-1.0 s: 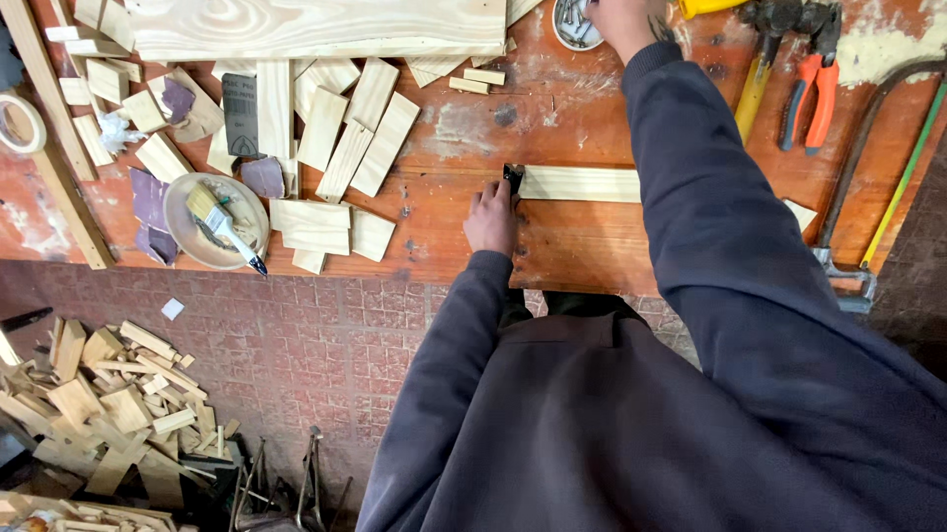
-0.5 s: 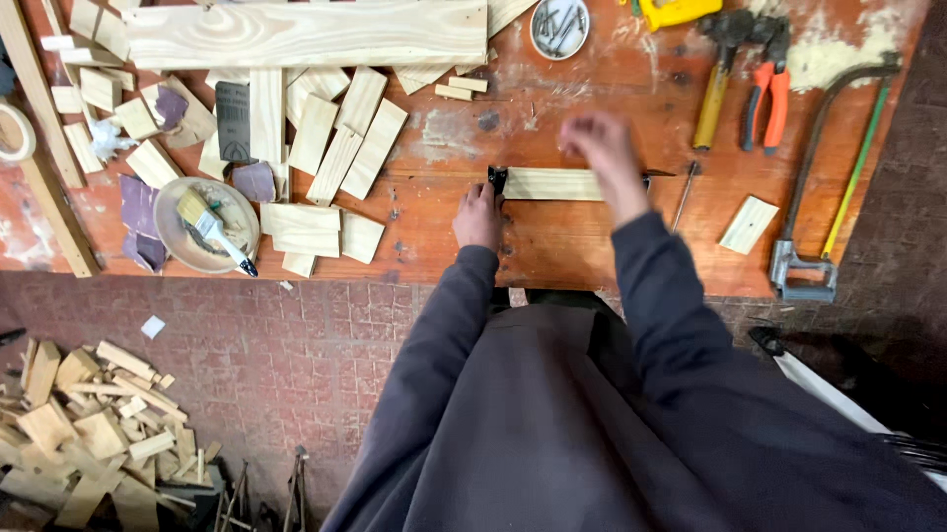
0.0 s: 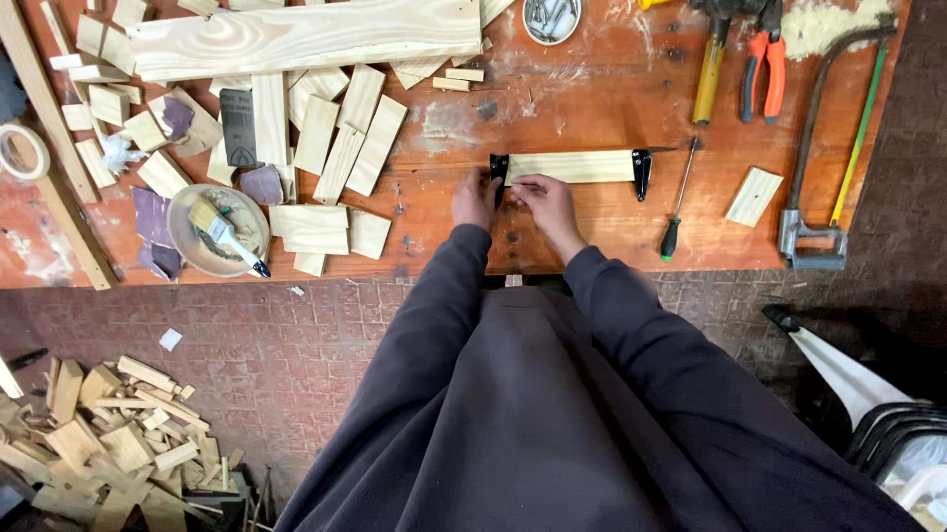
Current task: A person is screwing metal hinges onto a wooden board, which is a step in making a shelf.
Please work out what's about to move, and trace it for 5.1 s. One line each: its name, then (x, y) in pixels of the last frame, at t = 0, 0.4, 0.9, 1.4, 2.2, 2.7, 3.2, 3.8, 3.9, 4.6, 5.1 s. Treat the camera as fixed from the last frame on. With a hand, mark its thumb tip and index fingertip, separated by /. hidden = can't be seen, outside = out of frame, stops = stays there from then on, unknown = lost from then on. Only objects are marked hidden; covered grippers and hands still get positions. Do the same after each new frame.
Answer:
green and black handled screwdriver: (681, 199) (681, 199) (681, 199) (681, 199) (657, 233) (518, 191) (515, 184) (513, 184) (514, 183) (508, 182) (490, 165)
small metal screw: (507, 186) (494, 167) (493, 169) hidden hidden (488, 160) (490, 157) (490, 157) (491, 155) (491, 158) hidden
left hand: (499, 179)/(490, 175) (500, 180)/(490, 167) (494, 175)/(490, 166) (493, 168)/(494, 165) stops
right hand: (514, 187)/(514, 179) (500, 170)/(495, 164) (494, 168)/(502, 170) (495, 164)/(503, 172) (654, 250)/(662, 253) (525, 207)/(535, 198) (530, 199)/(531, 189) (537, 197)/(528, 185) (536, 196)/(528, 184) (532, 193)/(522, 183) (515, 181)/(507, 179)

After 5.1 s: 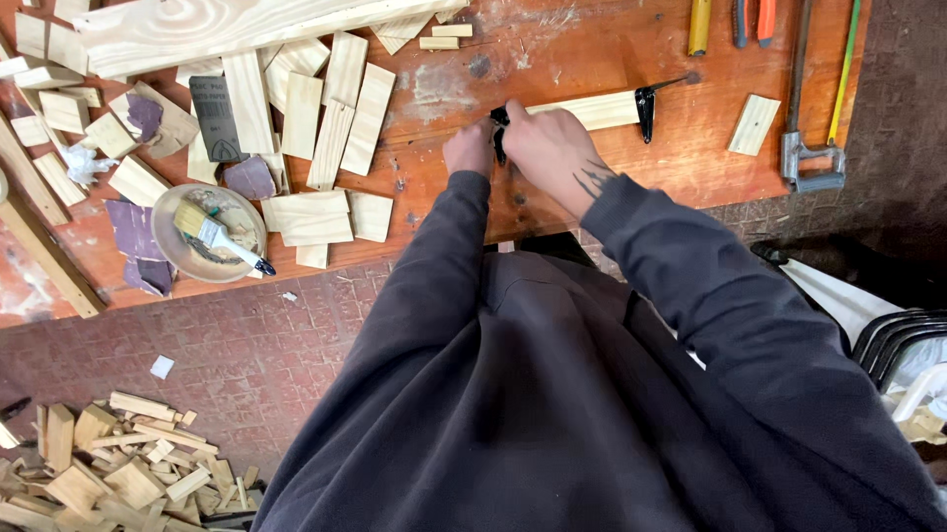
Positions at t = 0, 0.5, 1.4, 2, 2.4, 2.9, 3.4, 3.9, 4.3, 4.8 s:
left hand: (489, 133)/(488, 137) (497, 127)/(496, 126) (500, 124)/(495, 120) (494, 130)/(496, 121) (494, 123)/(492, 134) (494, 127)/(494, 133) (492, 128)/(496, 124) stops
right hand: (533, 135)/(524, 134) (526, 120)/(517, 109) (533, 137)/(527, 138) (518, 131)/(513, 137) (516, 121)/(517, 124) (526, 129)/(527, 141) (502, 142)/(510, 150) (516, 136)/(510, 142) (524, 138)/(525, 145) (522, 151)/(533, 155)

